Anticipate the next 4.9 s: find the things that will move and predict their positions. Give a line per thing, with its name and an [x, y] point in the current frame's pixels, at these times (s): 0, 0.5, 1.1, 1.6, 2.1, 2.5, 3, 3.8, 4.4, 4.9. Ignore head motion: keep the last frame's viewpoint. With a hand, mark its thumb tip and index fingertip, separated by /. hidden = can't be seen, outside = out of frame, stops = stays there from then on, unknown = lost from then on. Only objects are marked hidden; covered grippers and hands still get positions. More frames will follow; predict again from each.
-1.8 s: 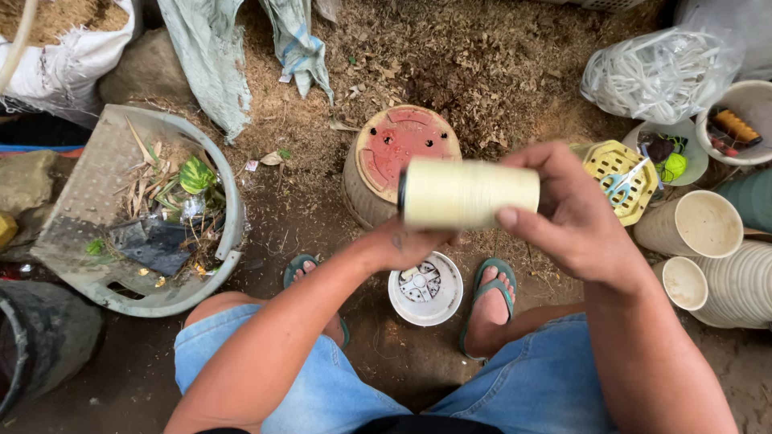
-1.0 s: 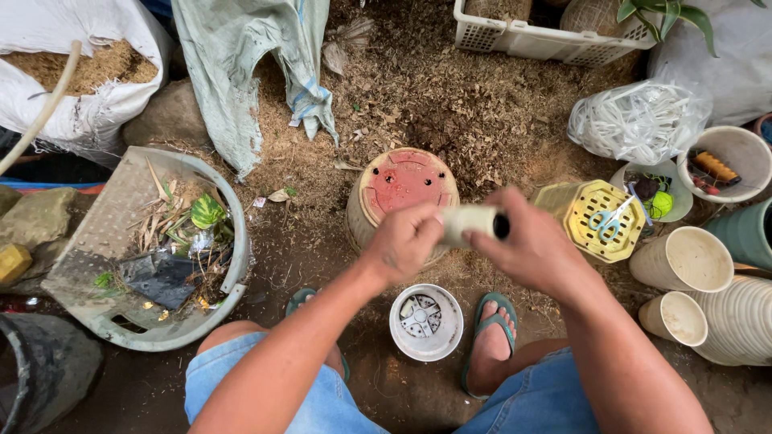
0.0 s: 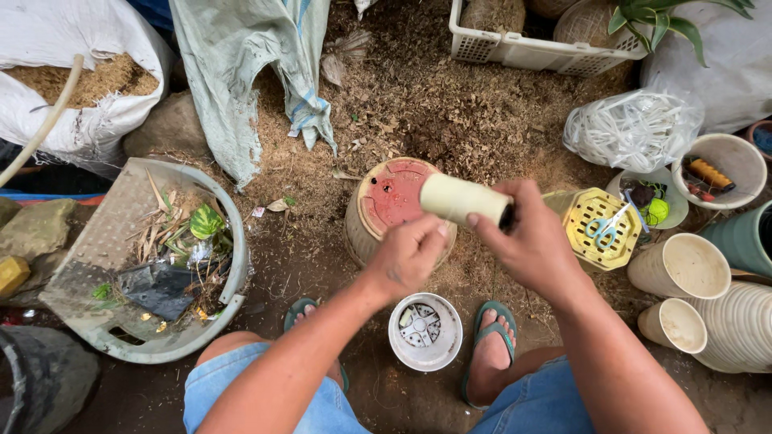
spool of pale yellow thread: [467, 203] [463, 210] [463, 276] [457, 301] [460, 264] [459, 296] [461, 255] [452, 286] [468, 199] [465, 212]
left hand: [438, 239]/[438, 251] [455, 258]/[456, 275] [456, 279]/[463, 266] [449, 252]/[445, 267] [435, 239]/[434, 253] [435, 230]/[435, 246] [439, 245]/[437, 256] [431, 231]/[435, 245] [446, 251]/[445, 269] [453, 262]/[457, 274]
right hand: [477, 223]/[499, 198] [478, 223]/[493, 200] [485, 271]/[472, 240] [475, 303]/[463, 272] [474, 275]/[485, 245] [481, 298]/[470, 265] [471, 268]/[481, 242] [470, 290]/[471, 260] [476, 226]/[501, 194] [483, 225]/[491, 197]

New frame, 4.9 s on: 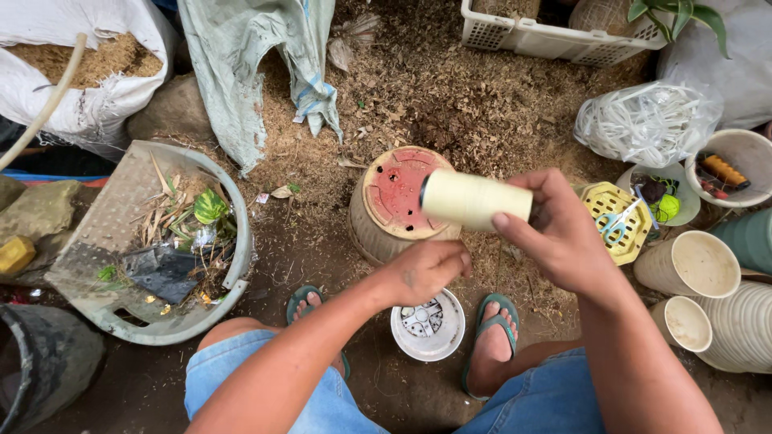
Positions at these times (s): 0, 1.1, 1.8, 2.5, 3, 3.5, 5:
spool of pale yellow thread: [476, 201] [480, 242] [470, 277] [474, 215] [468, 263] [461, 286] [463, 253]
left hand: [461, 252]/[465, 265] [451, 236]/[446, 249] [448, 219]/[443, 230] [466, 249]/[463, 261] [459, 244]/[448, 252] [446, 218]/[447, 235] [441, 197]/[438, 213]
right hand: [495, 217]/[505, 187] [493, 258]/[504, 227] [489, 278]/[477, 246] [501, 222]/[505, 190] [490, 263]/[472, 228] [483, 290]/[472, 255] [482, 261]/[484, 230]

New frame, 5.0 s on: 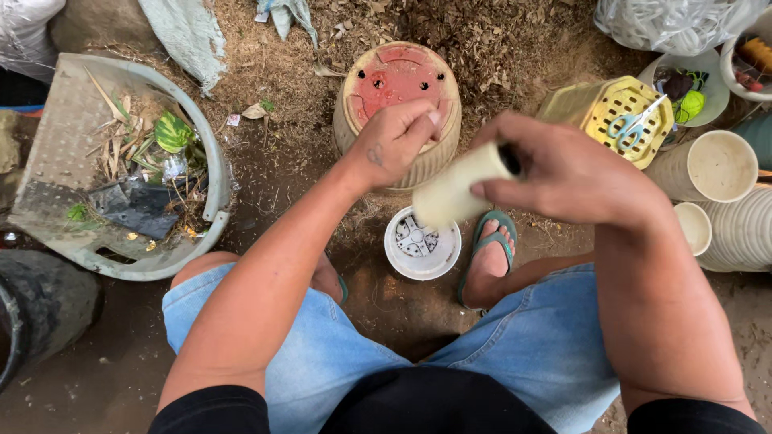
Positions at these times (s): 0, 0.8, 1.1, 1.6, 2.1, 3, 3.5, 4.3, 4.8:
spool of pale yellow thread: [464, 184] [479, 156] [487, 74] [491, 89] [463, 157] [501, 96] [498, 99] [480, 146] [494, 97]
left hand: [437, 116]/[434, 136] [454, 131]/[455, 141] [457, 144]/[450, 164] [473, 171]/[472, 183] [446, 120]/[432, 136] [445, 161]/[447, 177] [460, 157]/[451, 170] [429, 132]/[426, 153] [445, 150]/[446, 165]
right hand: [486, 194]/[490, 155] [525, 154]/[508, 105] [504, 102]/[528, 66] [532, 95]/[528, 67] [472, 164]/[476, 136] [517, 118]/[545, 84] [519, 117]/[541, 84] [496, 156]/[499, 121] [513, 121]/[531, 86]

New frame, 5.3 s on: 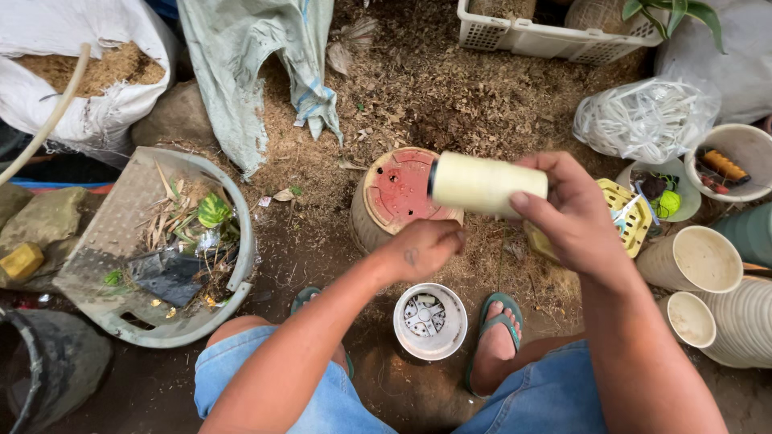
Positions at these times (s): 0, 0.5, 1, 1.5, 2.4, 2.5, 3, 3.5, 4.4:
spool of pale yellow thread: [489, 186] [470, 239] [473, 274] [532, 177] [504, 187] [499, 191] [509, 183] [505, 181] [501, 200]
left hand: [458, 230]/[456, 248] [459, 268]/[463, 243] [442, 234]/[444, 236] [422, 259]/[419, 243] [355, 209]/[381, 209] [397, 216]/[408, 199] [483, 244]/[491, 260] [474, 251]/[472, 256] [464, 238]/[461, 241]
right hand: [511, 196]/[512, 166] [506, 230]/[491, 202] [494, 280]/[468, 242] [558, 189]/[553, 173] [543, 192]/[536, 173] [526, 191]/[521, 170] [551, 190]/[550, 168] [512, 210]/[534, 184] [519, 230]/[539, 204]

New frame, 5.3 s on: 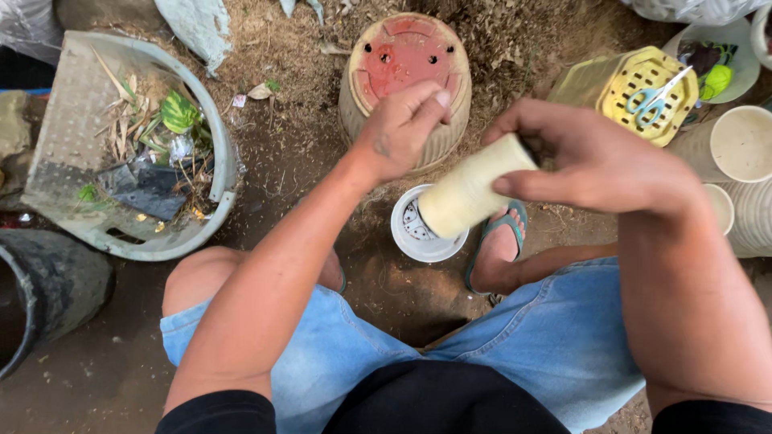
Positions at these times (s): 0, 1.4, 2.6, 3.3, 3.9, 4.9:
spool of pale yellow thread: [476, 187] [502, 124] [514, 82] [487, 179] [507, 113] [490, 220]
left hand: [452, 102]/[452, 123] [459, 124]/[454, 142] [492, 179]/[482, 186] [457, 137]/[456, 152] [489, 183]/[488, 189] [468, 149]/[466, 155]
right hand: [507, 192]/[494, 149] [510, 145]/[528, 103] [536, 104]/[562, 55] [508, 188]/[514, 153] [534, 128]/[550, 78] [514, 222]/[493, 179]

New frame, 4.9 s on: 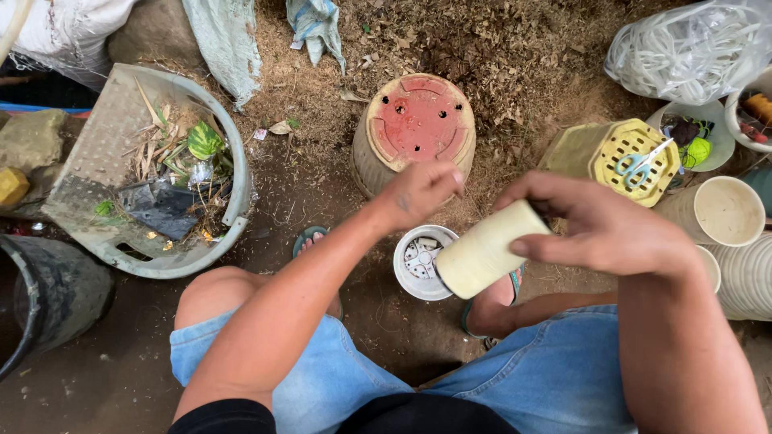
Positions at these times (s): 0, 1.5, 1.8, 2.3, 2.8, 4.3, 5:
spool of pale yellow thread: [492, 250] [509, 143] [502, 165] [511, 142] [497, 178] [504, 53] [471, 105]
left hand: [473, 185]/[471, 190] [482, 211]/[473, 220] [474, 199]/[461, 209] [479, 213]/[470, 221] [494, 226]/[495, 212] [461, 131]/[455, 146] [463, 153]/[462, 121]
right hand: [513, 253]/[496, 213] [527, 156]/[547, 114] [515, 188]/[534, 149] [520, 157]/[545, 119] [533, 184]/[528, 146] [515, 62]/[537, 38] [514, 113]/[507, 84]

